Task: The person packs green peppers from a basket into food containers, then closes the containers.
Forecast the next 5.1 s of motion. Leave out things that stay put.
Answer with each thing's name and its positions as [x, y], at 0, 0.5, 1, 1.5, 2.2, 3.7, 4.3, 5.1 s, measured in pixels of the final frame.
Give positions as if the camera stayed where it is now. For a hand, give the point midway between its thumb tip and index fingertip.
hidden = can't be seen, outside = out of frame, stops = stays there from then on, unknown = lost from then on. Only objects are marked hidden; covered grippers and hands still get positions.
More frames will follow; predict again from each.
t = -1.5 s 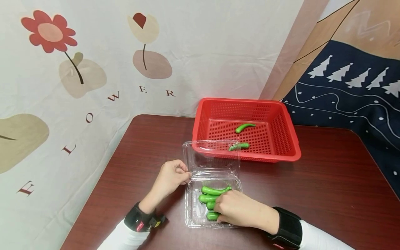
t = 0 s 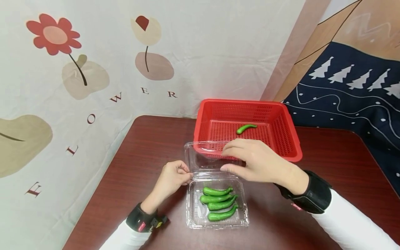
green pepper: [246, 128] [246, 128] [246, 128] [246, 128] [242, 129] [246, 108] [242, 117] [235, 148]
right hand: [223, 166] [233, 131] [234, 116] [238, 118] [243, 133] [248, 111] [245, 121] [234, 154]

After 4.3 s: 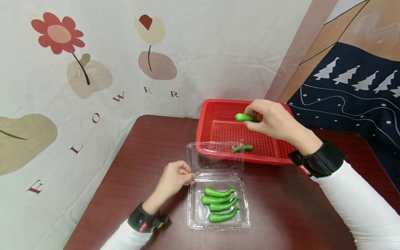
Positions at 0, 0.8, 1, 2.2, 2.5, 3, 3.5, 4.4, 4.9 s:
green pepper: [246, 118] [239, 149] [233, 163] [217, 192] [216, 193] [216, 194] [222, 194] stops
right hand: [248, 122] [237, 155] [232, 167] [219, 196] [219, 195] [217, 195] [221, 184] [241, 127] [242, 137]

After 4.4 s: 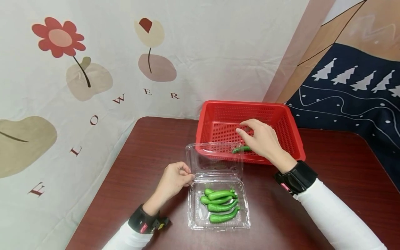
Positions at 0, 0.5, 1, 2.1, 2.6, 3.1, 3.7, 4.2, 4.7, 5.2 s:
green pepper: [242, 149] [242, 149] [240, 148] hidden [243, 149] [242, 146] [245, 137] [250, 127] [251, 129] [247, 145]
right hand: [241, 128] [242, 138] [244, 150] [245, 146] [249, 150] [244, 148] [245, 139] [249, 131] [250, 132] [244, 150]

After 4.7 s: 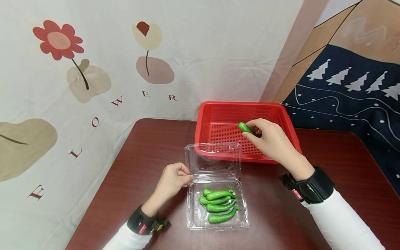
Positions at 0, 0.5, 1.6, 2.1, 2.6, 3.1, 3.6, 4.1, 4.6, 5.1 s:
clear plastic clamshell container: [216, 189] [215, 188] [216, 188] [216, 188] [216, 188] [215, 188] [217, 189] [221, 189] [226, 189] [232, 189]
green pepper: [247, 129] [243, 144] [218, 211] [217, 213] [217, 213] [218, 214] [231, 211] stops
left hand: [191, 178] [191, 178] [191, 178] [191, 178] [191, 178] [191, 178] [192, 178] [196, 179] [202, 177] [207, 176]
right hand: [246, 133] [241, 150] [218, 213] [218, 216] [218, 218] [218, 212] [224, 196] [245, 169] [261, 153] [263, 149]

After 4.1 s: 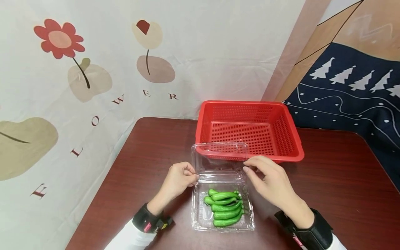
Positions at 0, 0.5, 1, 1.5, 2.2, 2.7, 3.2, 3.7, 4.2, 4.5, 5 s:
clear plastic clamshell container: [222, 189] [227, 189] [233, 189] [236, 189] [236, 188] [237, 190] [238, 194] stops
left hand: [197, 178] [203, 177] [208, 176] [210, 175] [212, 174] [213, 175] [213, 175] [213, 177] [212, 178] [207, 178] [207, 196]
right hand: [246, 169] [262, 153] [265, 149] [267, 148] [268, 153] [275, 165] [278, 182] [276, 200] [272, 219] [271, 224] [269, 226]

